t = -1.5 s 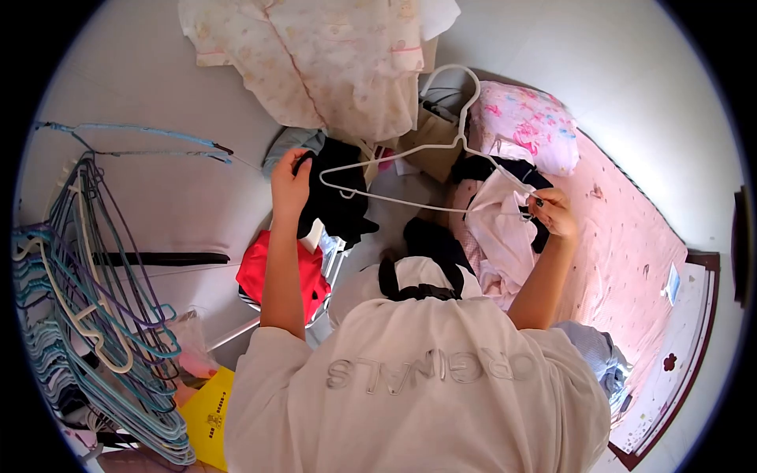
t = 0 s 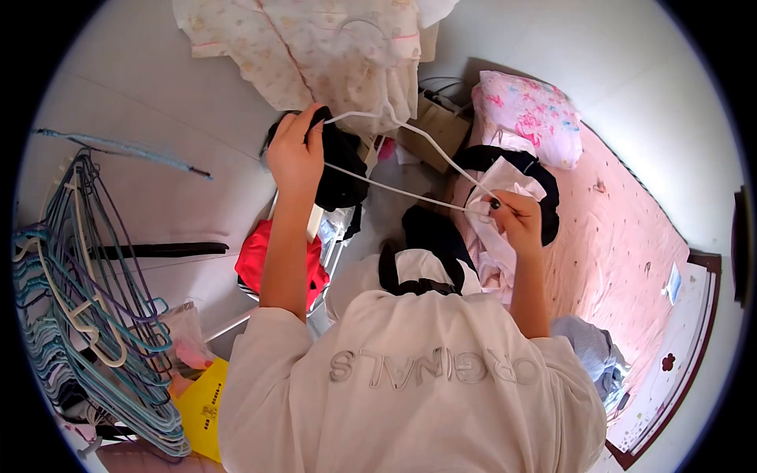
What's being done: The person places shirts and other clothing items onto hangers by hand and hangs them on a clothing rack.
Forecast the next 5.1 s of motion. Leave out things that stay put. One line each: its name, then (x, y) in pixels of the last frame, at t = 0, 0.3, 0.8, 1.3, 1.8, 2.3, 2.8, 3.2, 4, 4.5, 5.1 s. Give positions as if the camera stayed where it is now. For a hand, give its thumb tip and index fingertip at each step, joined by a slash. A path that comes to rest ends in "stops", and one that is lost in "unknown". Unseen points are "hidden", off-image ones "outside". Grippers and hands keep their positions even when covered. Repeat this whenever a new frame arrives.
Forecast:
white plastic hanger: (396, 151) (398, 153) (448, 153) (431, 149) (404, 140) (405, 160) (398, 149) (371, 136) (329, 146) (380, 151) (394, 159)
black sleeveless top: (334, 166) (333, 163) (333, 146) (341, 151) (387, 157) (366, 174) (365, 183) (361, 177) (376, 179) (405, 178) (403, 188)
left hand: (319, 120)/(316, 107) (314, 106)/(310, 90) (277, 88)/(280, 93) (321, 88)/(318, 86) (358, 99)/(360, 84) (372, 133)/(373, 120) (361, 140)/(361, 130) (333, 141)/(329, 132) (297, 152)/(292, 145) (356, 154)/(353, 143) (371, 163)/(369, 150)
right hand: (496, 206)/(485, 199) (496, 213)/(486, 206) (548, 224)/(537, 223) (524, 231)/(518, 220) (489, 216)/(482, 208) (492, 215)/(482, 210) (469, 166)/(457, 163) (410, 160)/(414, 147) (481, 160)/(479, 154) (485, 144)/(487, 141) (480, 150)/(480, 148)

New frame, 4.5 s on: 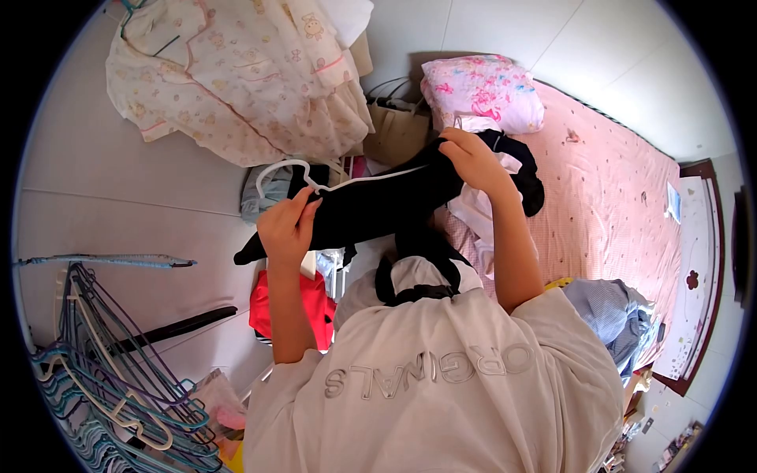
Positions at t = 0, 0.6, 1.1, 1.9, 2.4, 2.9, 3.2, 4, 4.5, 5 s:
white plastic hanger: (337, 189) (354, 191) (333, 183) (401, 119) (389, 135) (345, 142) (330, 112) (237, 124) (82, 95) (94, 105)
black sleeveless top: (369, 207) (371, 215) (371, 204) (386, 185) (393, 188) (373, 203) (366, 195) (324, 189) (200, 157) (175, 152)
left hand: (316, 199)/(309, 190) (334, 203)/(327, 192) (314, 195)/(308, 188) (293, 169)/(284, 160) (353, 158)/(341, 162) (300, 168)/(297, 168) (259, 182)/(254, 183) (199, 171)/(199, 171) (201, 171)/(178, 173) (298, 190)/(272, 181)
right hand: (437, 147)/(439, 142) (435, 153)/(435, 150) (436, 160)/(424, 138) (472, 137)/(473, 130) (461, 149)/(461, 139) (458, 144)/(451, 130) (449, 123)/(447, 115) (365, 129)/(369, 126) (160, 85)/(169, 80) (142, 117)/(151, 107)

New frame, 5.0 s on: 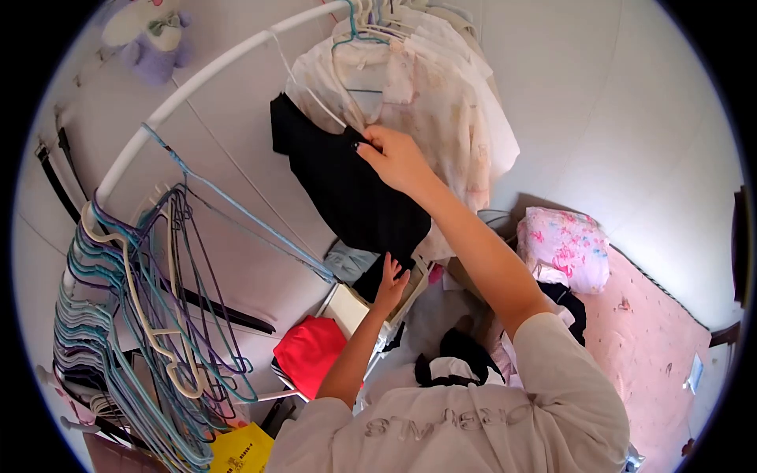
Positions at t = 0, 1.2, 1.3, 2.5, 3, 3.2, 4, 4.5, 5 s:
black sleeveless top: (349, 189) (367, 205) stops
pale pink garment: (506, 361) (506, 361) (506, 361) (556, 339) (552, 339) (581, 357) (575, 360) stops
navy shirt with white trim: (565, 307) (565, 307) (565, 307) (565, 307) (565, 307) (565, 307) (550, 313) (565, 301) (526, 333)
left hand: (407, 272)/(386, 253) (397, 294)/(399, 295) (407, 319)/(408, 322) (446, 343)/(445, 345) (437, 341)/(437, 343) (441, 341)/(440, 342) (448, 343)/(447, 347) (513, 295)/(513, 314) (513, 352)/(516, 337)
right hand: (360, 150)/(364, 146) (477, 333)/(479, 322) (493, 347)/(501, 334) (547, 353)/(568, 356) (561, 362)/(567, 360) (577, 378)/(583, 384) (532, 340)/(533, 336) (530, 333)/(535, 321) (545, 335)/(530, 328)

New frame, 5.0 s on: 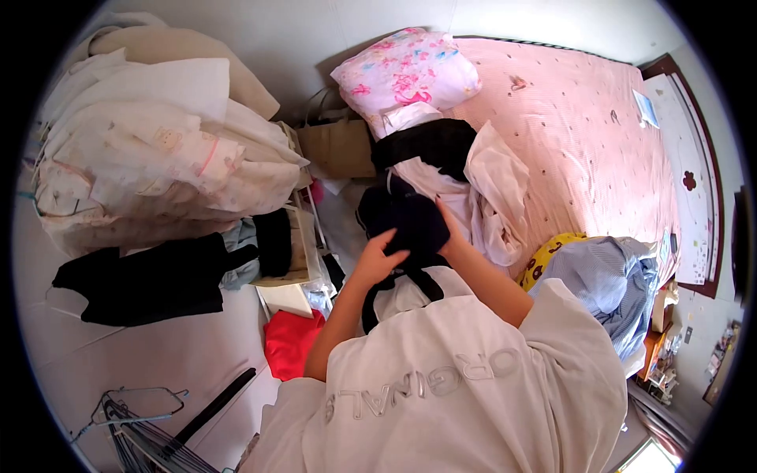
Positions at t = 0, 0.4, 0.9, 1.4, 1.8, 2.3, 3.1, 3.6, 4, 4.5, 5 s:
navy shirt with white trim: (405, 222) (358, 227) (355, 277) (348, 260) (341, 270) (333, 275) (284, 322) (304, 304) (296, 271) (292, 266) (296, 313)
left hand: (406, 255)/(400, 231) (346, 274)/(347, 261) (321, 252)/(324, 254) (314, 286)/(316, 279) (326, 306)/(325, 293) (293, 287)/(298, 281) (273, 282)/(273, 274) (297, 275)/(250, 240) (266, 275)/(248, 250) (244, 295)/(229, 267) (249, 334)/(242, 323)
right hand: (434, 202)/(411, 206) (392, 223)/(368, 192) (372, 239)/(351, 221) (402, 184)/(387, 165) (383, 191)/(365, 170) (376, 190)/(361, 173) (331, 279)/(308, 245) (301, 256)/(288, 246) (321, 223)/(309, 209) (365, 196)/(359, 183) (335, 268)/(322, 257)

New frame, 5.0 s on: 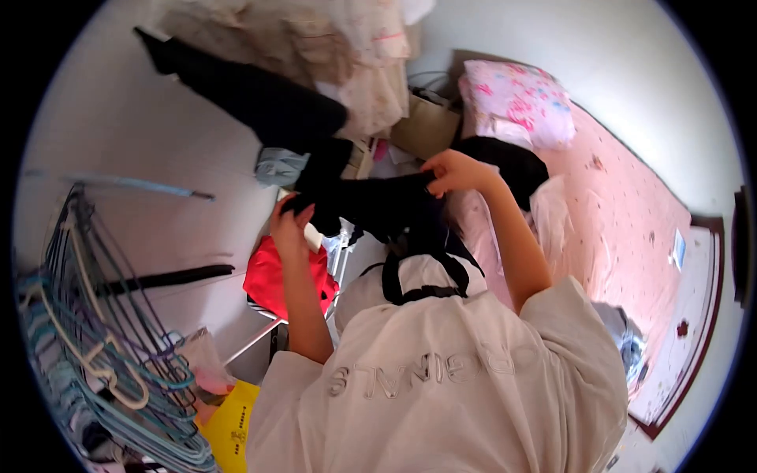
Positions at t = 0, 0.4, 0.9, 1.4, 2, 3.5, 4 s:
navy shirt with white trim: (378, 203) (306, 220) (275, 261) (277, 280) (297, 265) (375, 182) (418, 170)
purple hanger: hidden hidden (107, 280) (101, 282) (106, 202) (451, 178) (490, 171)
left hand: (291, 208)/(291, 195) (253, 250)/(241, 245) (222, 270)/(203, 258) (232, 270)/(223, 260) (252, 251)/(241, 242) (347, 153)/(341, 136) (375, 121)/(375, 98)
right hand: (431, 189)/(421, 176) (381, 176)/(378, 163) (306, 230)/(301, 222) (120, 338)/(100, 303) (107, 268)/(87, 247) (542, 211)/(524, 200) (572, 226)/(558, 208)

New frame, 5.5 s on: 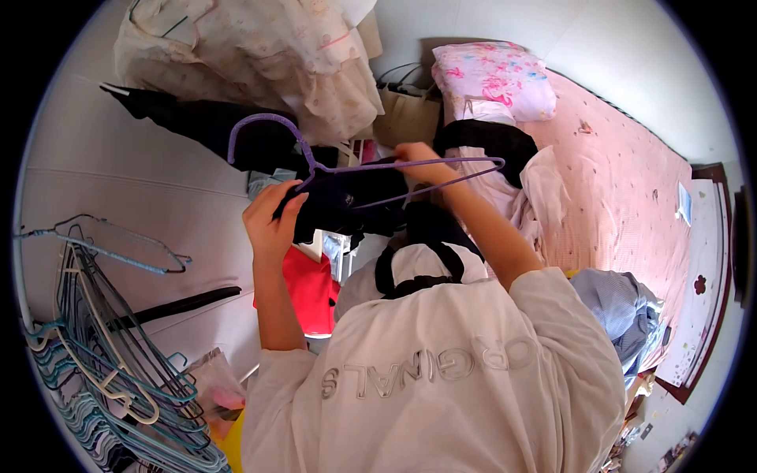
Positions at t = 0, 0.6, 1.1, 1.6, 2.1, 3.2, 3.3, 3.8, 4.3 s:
white plastic hanger: (112, 89) (112, 89) (112, 89) (112, 89) (112, 89) (112, 89) (112, 89) (100, 83) (123, 28)
black sleeveless top: (213, 127) (213, 127) (213, 127) (213, 127) (213, 127) (213, 127) (213, 127) (217, 114) (218, 81)
navy shirt with white trim: (352, 199) (380, 184) (400, 177) (397, 157) (407, 161) (329, 58) (278, 45) (189, 40) (258, 45)
purple hanger: (349, 177) (339, 183) (359, 149) (403, 106) (402, 113) outside outside (95, 41) (111, 24)
left hand: (304, 191)/(296, 181) (302, 205)/(296, 197) (334, 173)/(324, 164) (295, 158)/(284, 154) (331, 146)/(322, 143) (175, 99)/(124, 112) (171, 88)/(124, 97) (166, 69)/(126, 91) (193, 7)/(150, 29)
right hand: (396, 164)/(397, 159) (470, 124)/(476, 125) (446, 133)/(446, 115) (480, 119)/(488, 113) (499, 136)/(501, 128) outside outside (143, 21)/(161, 6) (163, 13)/(177, 1)

